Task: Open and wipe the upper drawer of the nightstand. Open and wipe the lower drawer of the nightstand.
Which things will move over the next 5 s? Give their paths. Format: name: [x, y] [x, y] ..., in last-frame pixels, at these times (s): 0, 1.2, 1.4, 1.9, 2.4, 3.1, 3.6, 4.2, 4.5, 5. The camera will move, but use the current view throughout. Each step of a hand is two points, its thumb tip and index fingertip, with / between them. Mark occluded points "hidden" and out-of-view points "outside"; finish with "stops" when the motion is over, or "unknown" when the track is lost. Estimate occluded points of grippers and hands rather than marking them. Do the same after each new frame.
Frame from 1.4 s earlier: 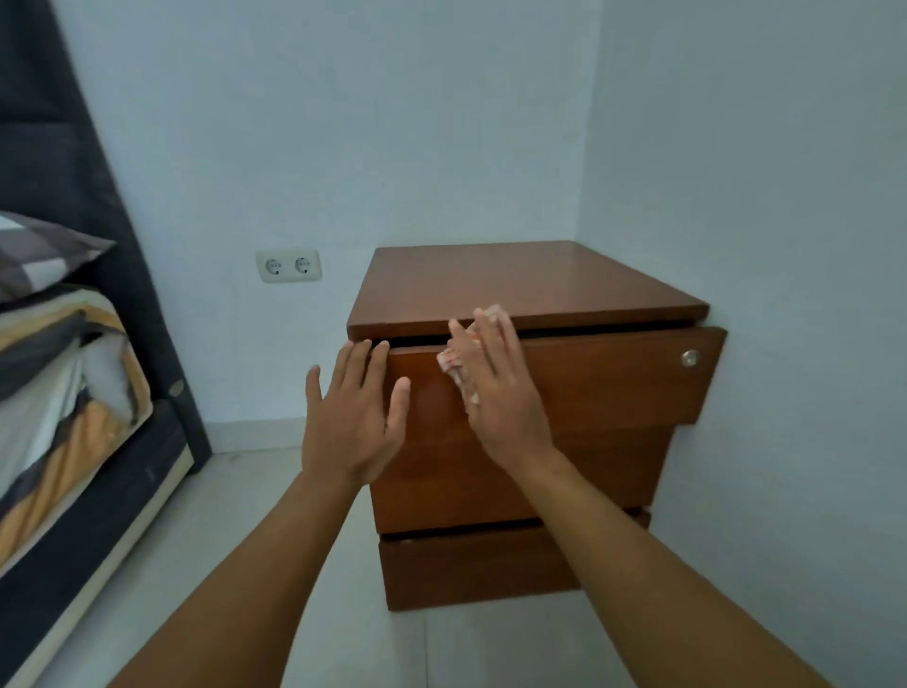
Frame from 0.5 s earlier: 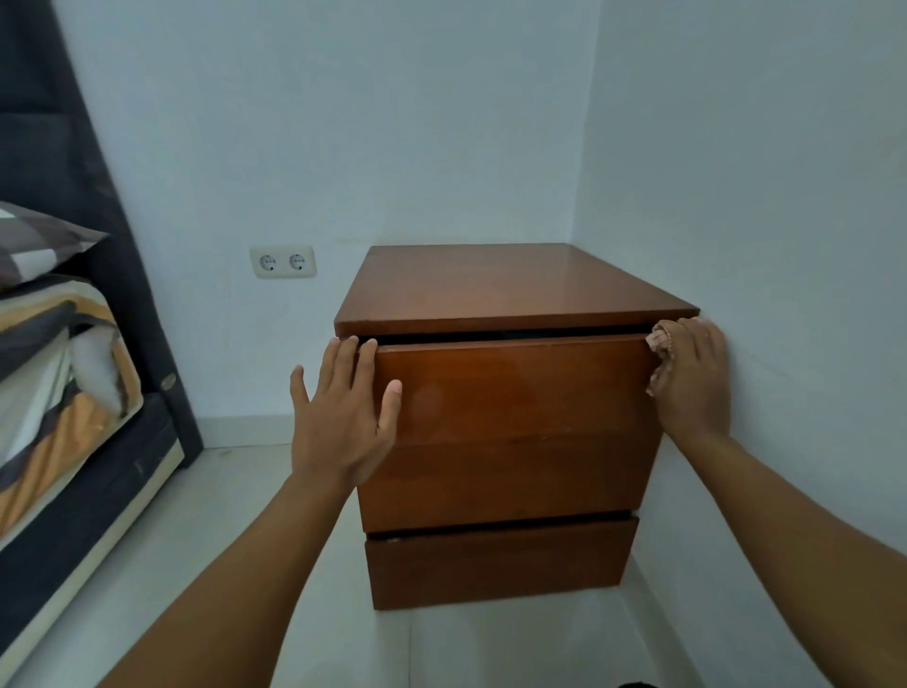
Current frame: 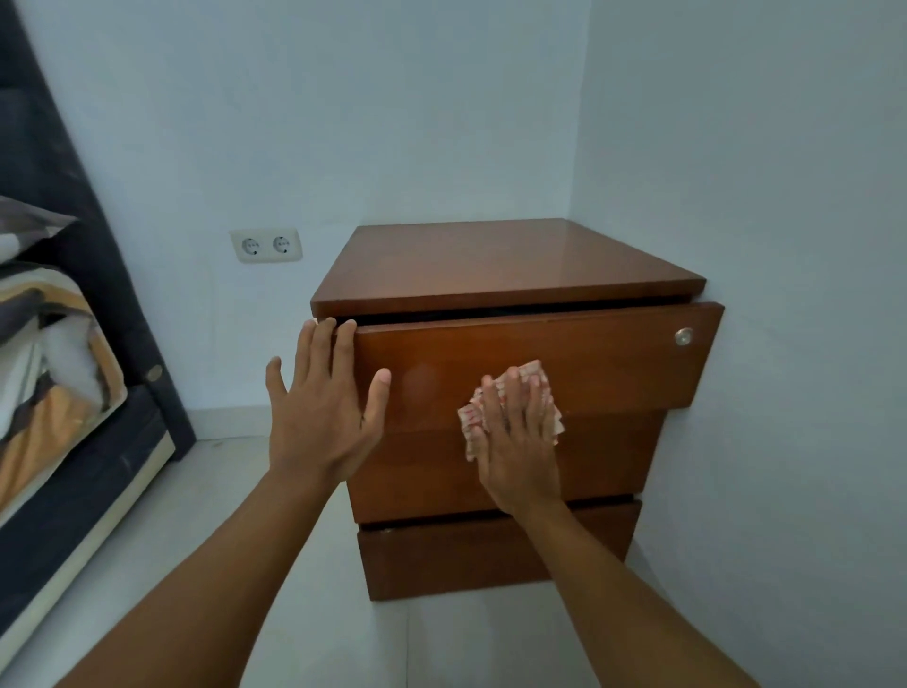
red and white checked cloth: [507, 400] [565, 454] [557, 440] [531, 465] [526, 452] [391, 397] [407, 446] [620, 425] [639, 422] [602, 426]
plain wooden drawer: [475, 471] [475, 471] [475, 471] [475, 471] [472, 466] [484, 476] [483, 473] [511, 480] [505, 488] [514, 481]
left hand: [384, 367]/[347, 324] [404, 448]/[366, 395] [400, 434]/[365, 385] [372, 462]/[343, 423] [387, 447]/[354, 414] [363, 454]/[350, 428] [378, 444]/[365, 425] [387, 460]/[359, 430] [387, 462]/[358, 430] [395, 469]/[360, 431]
right hand: [480, 426]/[500, 378] [537, 443]/[562, 384] [534, 427]/[556, 374] [508, 454]/[524, 409] [504, 441]/[518, 404] [392, 399]/[392, 371] [417, 458]/[414, 433] [635, 433]/[634, 422] [647, 419]/[652, 424] [618, 443]/[610, 416]

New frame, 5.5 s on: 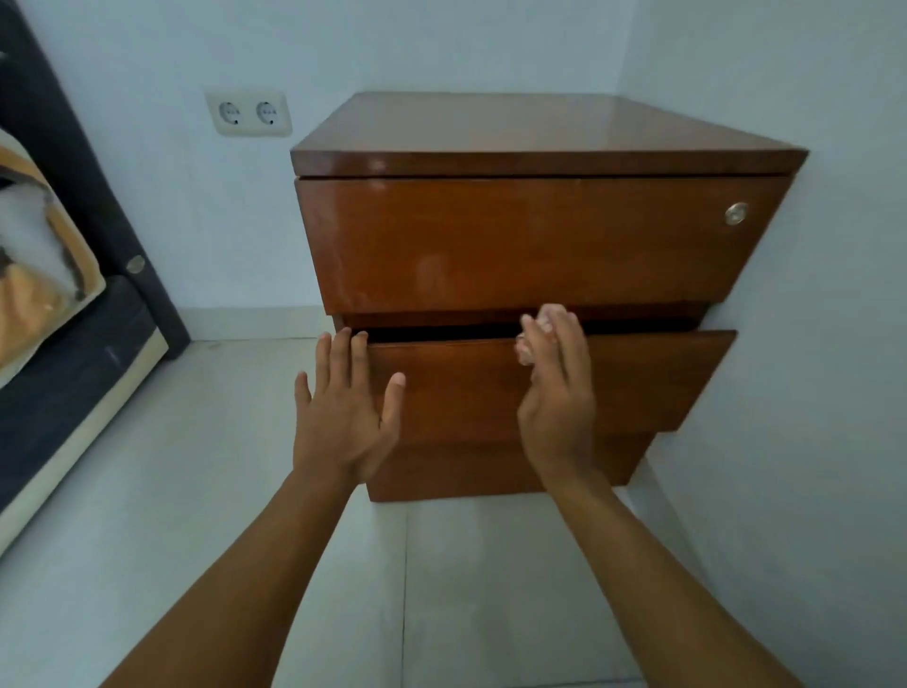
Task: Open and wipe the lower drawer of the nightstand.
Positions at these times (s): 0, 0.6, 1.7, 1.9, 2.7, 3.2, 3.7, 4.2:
red and white checked cloth: [530, 340] [594, 360] [634, 388] [656, 391] [647, 385] [603, 397] [568, 376] [563, 371]
left hand: [400, 372]/[361, 328] [393, 369]/[359, 331] [396, 371]/[357, 330] [398, 370]/[358, 329] [398, 371]/[359, 332] [414, 401]/[365, 350] [405, 390]/[361, 343] [397, 412]/[361, 362]
right hand: [536, 357]/[532, 320] [571, 384]/[596, 344] [618, 394]/[647, 359] [641, 411]/[672, 372] [629, 416]/[641, 370] [612, 387]/[627, 343] [564, 350]/[597, 294] [559, 347]/[596, 290]

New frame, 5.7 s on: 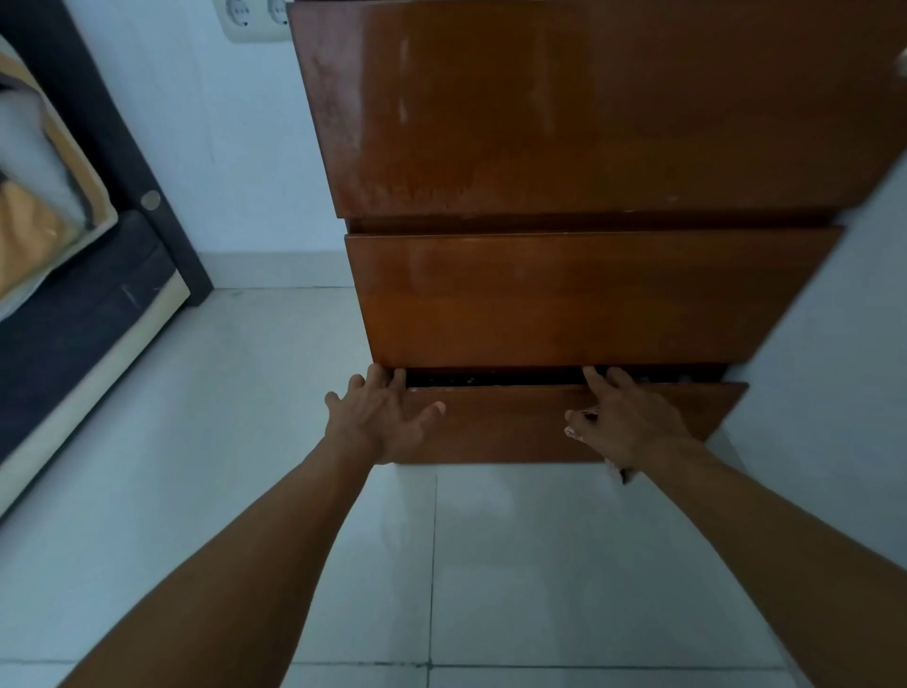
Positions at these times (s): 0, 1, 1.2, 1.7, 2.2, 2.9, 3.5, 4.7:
red and white checked cloth: [584, 424] [455, 393] [541, 394] [696, 390] [618, 425] [656, 407] [429, 430] [618, 442]
left hand: [441, 402]/[405, 376] [421, 398]/[398, 377] [425, 403]/[395, 375] [425, 405]/[393, 375] [423, 405]/[393, 380] [424, 425]/[391, 382] [415, 428]/[390, 383] [437, 451]/[414, 404]
right hand: [566, 408]/[588, 363] [470, 404]/[461, 388] [558, 399]/[548, 383] [712, 406]/[710, 380] [628, 441]/[614, 417] [624, 431]/[666, 404] [411, 486]/[411, 441] [616, 454]/[636, 406]

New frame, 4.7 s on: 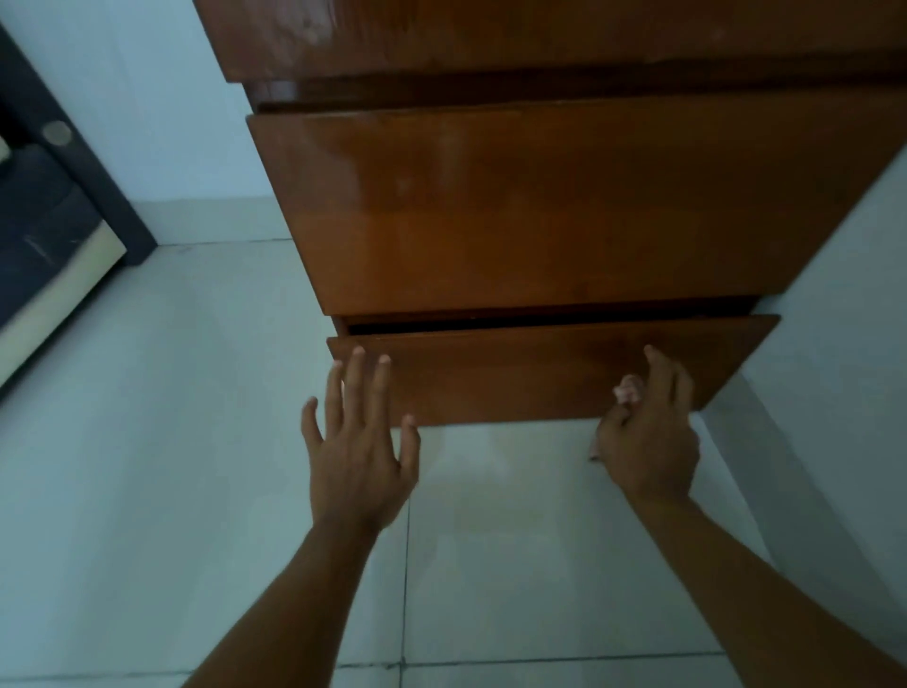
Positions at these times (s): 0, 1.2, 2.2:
plain wooden drawer: [539, 372] [599, 183] [599, 183]

